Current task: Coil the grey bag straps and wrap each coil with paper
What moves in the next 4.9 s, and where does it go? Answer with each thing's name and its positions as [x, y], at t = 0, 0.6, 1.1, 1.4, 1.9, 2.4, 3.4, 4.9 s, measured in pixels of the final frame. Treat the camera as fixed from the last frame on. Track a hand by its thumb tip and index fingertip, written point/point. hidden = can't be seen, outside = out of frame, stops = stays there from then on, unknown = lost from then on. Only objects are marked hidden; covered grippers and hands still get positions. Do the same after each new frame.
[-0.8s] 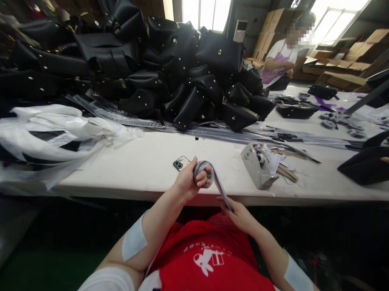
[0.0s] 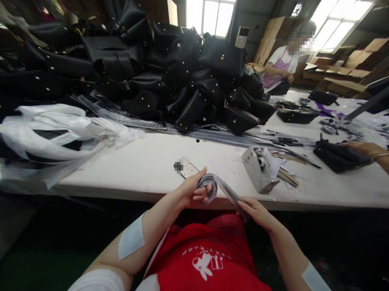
grey plastic-sleeved bag strap: [211, 185] [219, 192] [216, 195] [216, 197] [213, 227] [205, 237] [208, 233] [206, 230]
white paper strip: [213, 166] [213, 166] [213, 166] [213, 166] [213, 166] [213, 166] [216, 170] [209, 226]
left hand: [205, 168]/[210, 189] [227, 199]/[217, 200] [210, 175]/[219, 199] [207, 181]/[213, 189] [210, 210]/[215, 207] [209, 221]/[212, 225] [211, 219]/[214, 222] [207, 209]/[212, 214]
right hand: [237, 203]/[235, 209] [228, 205]/[228, 212] [227, 200]/[219, 201] [219, 204]/[214, 197] [213, 224]/[215, 223] [214, 185]/[216, 183] [220, 175]/[224, 179] [215, 234]/[215, 237]

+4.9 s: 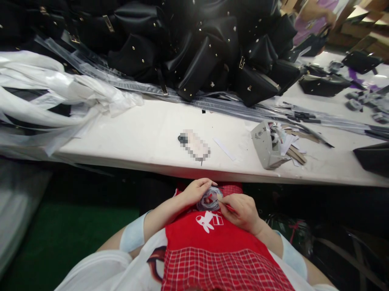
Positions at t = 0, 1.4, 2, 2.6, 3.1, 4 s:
grey plastic-sleeved bag strap: [211, 199] [210, 199] [219, 206] [215, 205] stops
white paper strip: [218, 199] [217, 204] [217, 212] [218, 192] [220, 190] [219, 200]
left hand: [214, 182]/[217, 186] [212, 183]/[215, 186] [217, 193]/[223, 195] [220, 196]/[219, 201] [219, 191]/[217, 197] [222, 209]/[221, 199]
right hand: [221, 204]/[221, 206] [214, 203]/[215, 205] [226, 185]/[228, 190] [222, 188]/[224, 193] [221, 188]/[221, 193] [223, 197]/[217, 196]

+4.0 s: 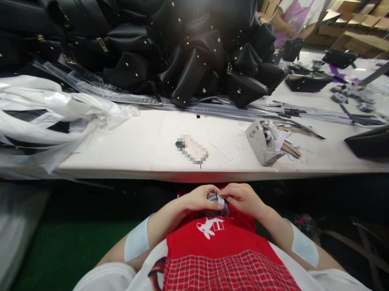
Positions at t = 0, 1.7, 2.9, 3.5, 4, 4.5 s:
grey plastic-sleeved bag strap: [218, 204] [229, 181] [221, 180] [219, 176] [277, 137] [360, 81]
white paper strip: [220, 200] [226, 187] [220, 179] [223, 183] hidden hidden
left hand: [224, 208]/[222, 199] [229, 183]/[226, 178] [225, 181]/[222, 175] [221, 184]/[227, 178] unknown
right hand: [224, 197]/[218, 197] [278, 143]/[275, 149] [225, 185]/[227, 192] [221, 184]/[217, 188] unknown

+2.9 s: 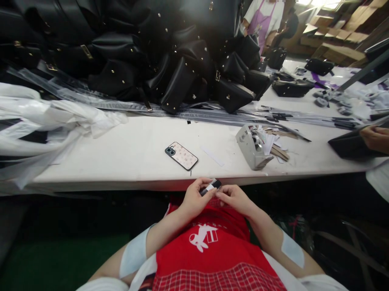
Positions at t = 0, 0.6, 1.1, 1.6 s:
grey plastic-sleeved bag strap: [211, 188] [208, 184] [262, 143] [334, 89]
right hand: [215, 193]/[217, 200] [210, 192]/[207, 197] unknown

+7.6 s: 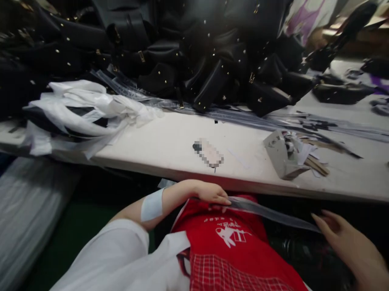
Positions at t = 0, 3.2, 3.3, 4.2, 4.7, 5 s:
grey plastic-sleeved bag strap: [261, 211] [236, 172] [243, 183] [248, 179] [224, 148] [242, 166]
left hand: [235, 207]/[227, 219] [250, 191]/[244, 179] [253, 190]/[241, 192] [248, 182]/[235, 187] [216, 132]/[231, 142] [252, 172]/[240, 172]

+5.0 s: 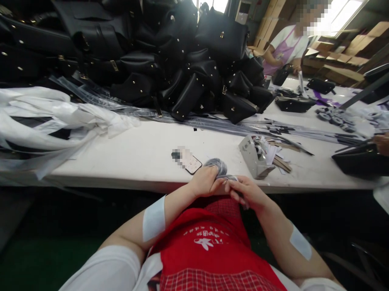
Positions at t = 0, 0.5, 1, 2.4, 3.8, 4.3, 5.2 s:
grey plastic-sleeved bag strap: [218, 171] [215, 189] [209, 217] [202, 216] [216, 217] [212, 218] [225, 197]
white paper strip: [214, 157] [214, 157] [214, 157] [218, 198] [216, 204] [214, 205] [226, 199]
left hand: [226, 176]/[217, 177] [214, 167]/[218, 192] [210, 203]/[216, 199] [203, 196]/[204, 203] [214, 202]/[210, 207] [216, 210]/[210, 205] [224, 201]/[220, 194]
right hand: [223, 186]/[221, 195] [225, 182]/[216, 187] [209, 207]/[211, 204] [220, 207]/[220, 210] [211, 199]/[212, 204] [216, 207]/[213, 208] [280, 158]/[275, 160]

